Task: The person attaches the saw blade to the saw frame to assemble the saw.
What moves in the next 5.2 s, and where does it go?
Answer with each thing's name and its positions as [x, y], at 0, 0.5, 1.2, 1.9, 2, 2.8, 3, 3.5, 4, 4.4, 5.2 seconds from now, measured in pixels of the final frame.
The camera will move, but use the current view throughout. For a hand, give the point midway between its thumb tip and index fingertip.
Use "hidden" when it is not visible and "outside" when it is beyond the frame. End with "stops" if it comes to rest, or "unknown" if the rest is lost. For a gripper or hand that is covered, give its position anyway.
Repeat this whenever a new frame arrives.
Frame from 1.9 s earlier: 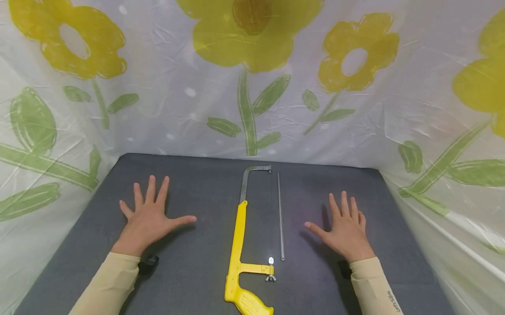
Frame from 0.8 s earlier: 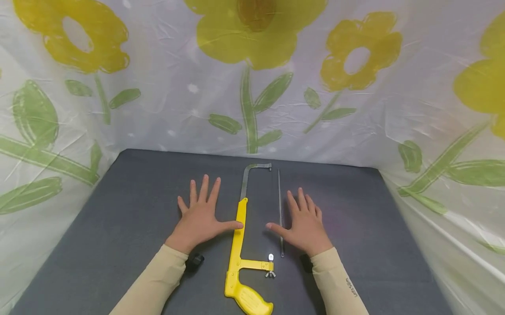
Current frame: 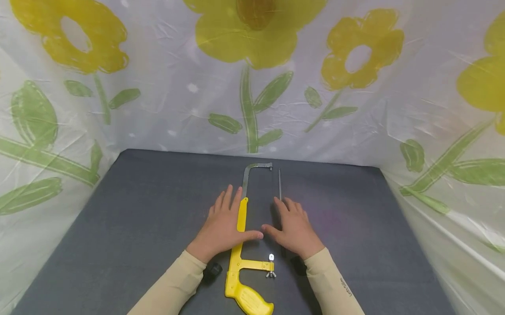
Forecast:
thin metal saw blade: [280, 196] [280, 196] [279, 208] [280, 210] [281, 210] [278, 210] [275, 211] [278, 210] [273, 208] stops
right hand: [265, 212] [271, 212] [279, 225] [278, 227] [278, 227] [276, 222] [277, 222] [278, 221] [273, 221] stops

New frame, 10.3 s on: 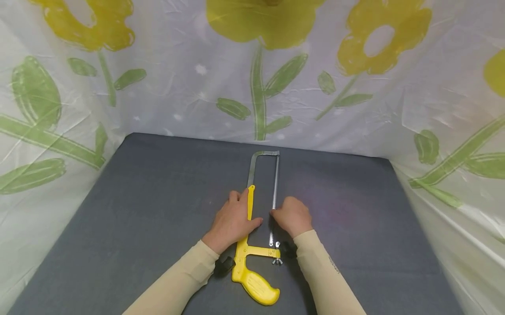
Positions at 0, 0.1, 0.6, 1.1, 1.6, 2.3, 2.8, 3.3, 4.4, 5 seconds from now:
left hand: [249, 203] [249, 203] [249, 204] [249, 204] [249, 204] [249, 203] [256, 218] [269, 251] [242, 222] [241, 221]
right hand: [273, 215] [272, 214] [274, 210] [272, 205] [272, 205] [270, 207] [269, 209] [273, 210] [277, 260] [275, 262]

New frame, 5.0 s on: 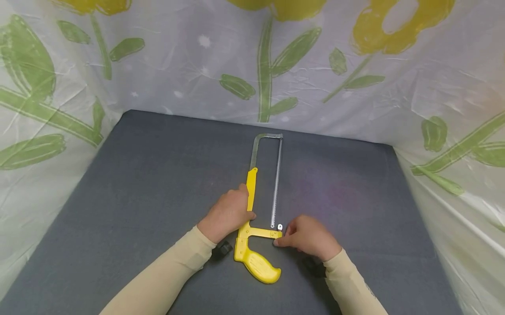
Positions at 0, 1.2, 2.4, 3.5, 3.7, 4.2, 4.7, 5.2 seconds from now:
thin metal saw blade: [277, 182] [277, 182] [277, 183] [282, 184] [282, 184] [285, 183] [300, 190] [290, 183]
right hand: [277, 246] [276, 247] [275, 185] [278, 187] [278, 186] [281, 185] [294, 190] [285, 185]

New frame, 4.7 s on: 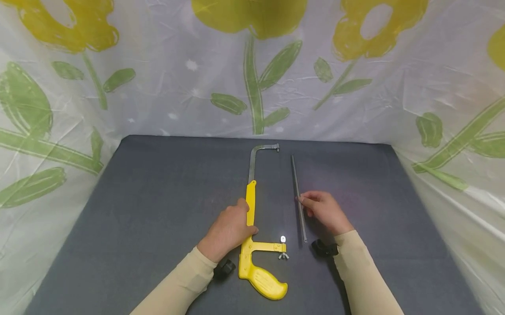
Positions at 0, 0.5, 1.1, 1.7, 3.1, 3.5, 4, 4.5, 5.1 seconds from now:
thin metal saw blade: [299, 199] [288, 192] [284, 192] stops
left hand: [247, 221] [247, 221] [247, 221] [247, 221] [247, 219] [247, 219] [248, 218] [273, 249] [275, 249]
right hand: [294, 199] [283, 194] [280, 194] [279, 195] [278, 208] stops

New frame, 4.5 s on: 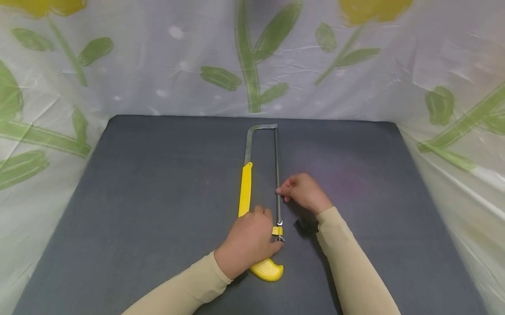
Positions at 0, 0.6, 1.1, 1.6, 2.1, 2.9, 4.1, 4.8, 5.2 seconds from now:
left hand: [269, 235] [271, 234] [269, 235] [269, 235] [255, 216] [238, 198] stops
right hand: [276, 194] [276, 194] [277, 194] [276, 194] [278, 199] [278, 243] stops

